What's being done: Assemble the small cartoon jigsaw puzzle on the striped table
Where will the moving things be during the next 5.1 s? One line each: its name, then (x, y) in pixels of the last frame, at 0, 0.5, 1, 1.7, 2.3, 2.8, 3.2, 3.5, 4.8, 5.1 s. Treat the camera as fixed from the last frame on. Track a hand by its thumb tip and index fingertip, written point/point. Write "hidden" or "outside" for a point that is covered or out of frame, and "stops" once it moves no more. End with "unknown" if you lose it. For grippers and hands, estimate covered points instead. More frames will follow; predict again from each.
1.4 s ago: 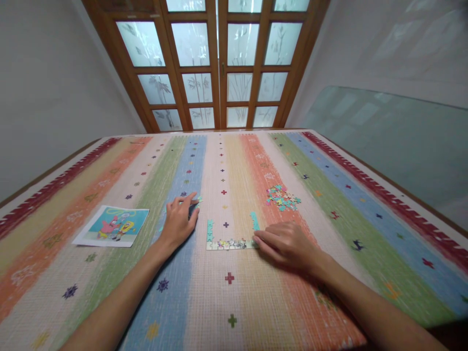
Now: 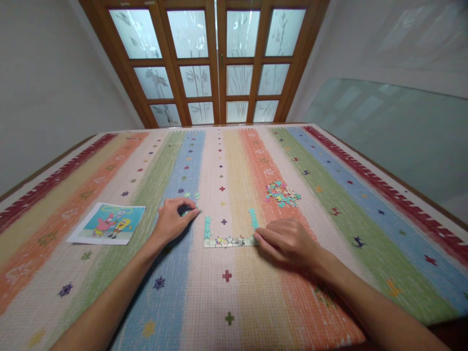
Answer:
turquoise and yellow jigsaw piece: (168, 213) (168, 213) (168, 213) (168, 213) (168, 213) (168, 213) (168, 213) (168, 213) (179, 214) (194, 212)
left hand: (196, 210)/(193, 210) (205, 211)/(205, 213) (204, 210)/(206, 211) (206, 226)/(211, 219) (206, 226)/(212, 220) (175, 209)/(183, 205) (154, 209)/(155, 211) (167, 219)/(164, 217) (176, 216)/(175, 218) (190, 215)/(190, 213)

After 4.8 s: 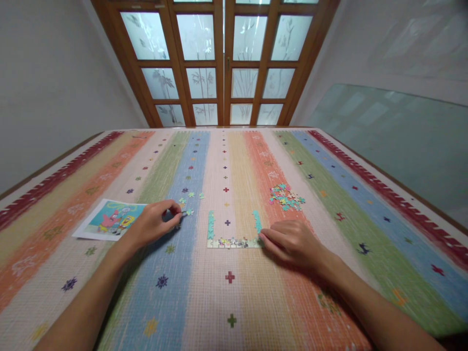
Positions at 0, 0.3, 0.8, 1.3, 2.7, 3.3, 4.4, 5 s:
turquoise and yellow jigsaw piece: (184, 214) (198, 211) (216, 214) stops
left hand: (180, 215)/(179, 217) (194, 215)/(194, 213) (212, 217)/(217, 215) (212, 226)/(217, 221) (211, 223)/(217, 216) (213, 232)/(216, 208) (183, 203)/(180, 201) (183, 203)/(182, 202)

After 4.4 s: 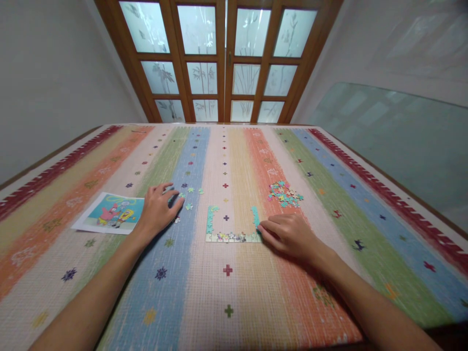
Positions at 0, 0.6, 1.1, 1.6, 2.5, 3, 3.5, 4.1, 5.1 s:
green and yellow jigsaw piece: (182, 196) (183, 196) (184, 195) (186, 198) (217, 209) stops
left hand: (182, 198)/(179, 196) (182, 198)/(181, 197) (183, 199)/(183, 196) (184, 200)/(183, 198) (213, 208)/(214, 210) (210, 206)/(215, 206) (212, 224)/(216, 219) stops
right hand: (261, 227)/(269, 238) (260, 229)/(269, 239) (260, 230)/(269, 240) (260, 228)/(269, 240) (260, 230)/(269, 241) (260, 230)/(268, 241) (241, 234)/(234, 224) (217, 233)/(214, 216) (219, 232)/(216, 216)

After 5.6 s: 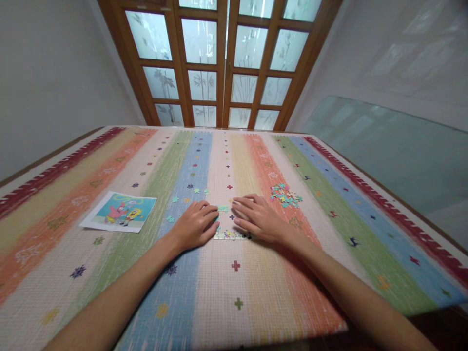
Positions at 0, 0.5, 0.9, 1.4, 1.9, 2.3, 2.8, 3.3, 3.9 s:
left hand: (218, 222)/(222, 219) (217, 223)/(221, 218) (217, 223)/(223, 217) (217, 223)/(223, 217) (214, 219)/(220, 213) (180, 199)/(185, 195) (175, 198)/(178, 197) (172, 203)/(171, 200) (174, 201)/(178, 200)
right hand: (234, 223)/(229, 211) (256, 233)/(252, 209) (257, 236)/(251, 208) (257, 237)/(250, 208) (260, 241)/(252, 206) stops

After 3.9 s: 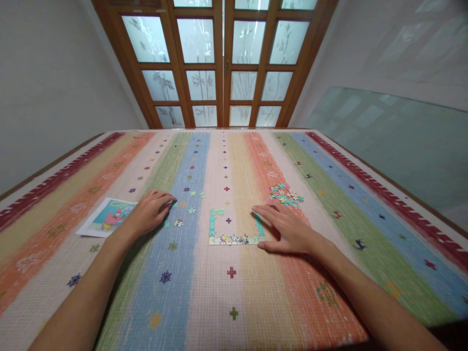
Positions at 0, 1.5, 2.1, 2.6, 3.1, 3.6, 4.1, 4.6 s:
left hand: (170, 205)/(176, 204) (177, 211)/(177, 210) (175, 214)/(177, 207) (178, 213)/(177, 211) (179, 212)/(177, 211) (179, 217)/(178, 206) (179, 214)/(177, 209) (181, 211)/(181, 207)

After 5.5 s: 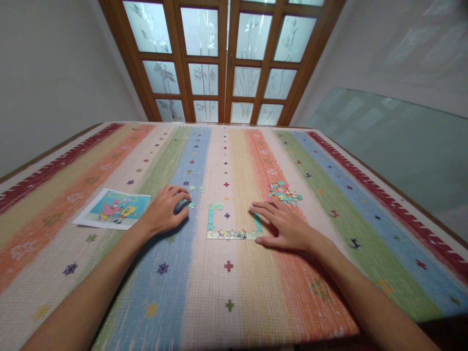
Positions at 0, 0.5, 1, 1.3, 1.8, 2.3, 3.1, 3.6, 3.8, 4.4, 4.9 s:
left hand: (188, 208)/(191, 204) (193, 209)/(196, 204) (194, 209)/(194, 206) (193, 210)/(195, 204) (195, 208)/(194, 207) (195, 209)/(195, 206) (168, 206)/(172, 201) (181, 220)/(176, 217) (180, 217)/(181, 215) (189, 191)/(190, 186) (193, 189)/(192, 189)

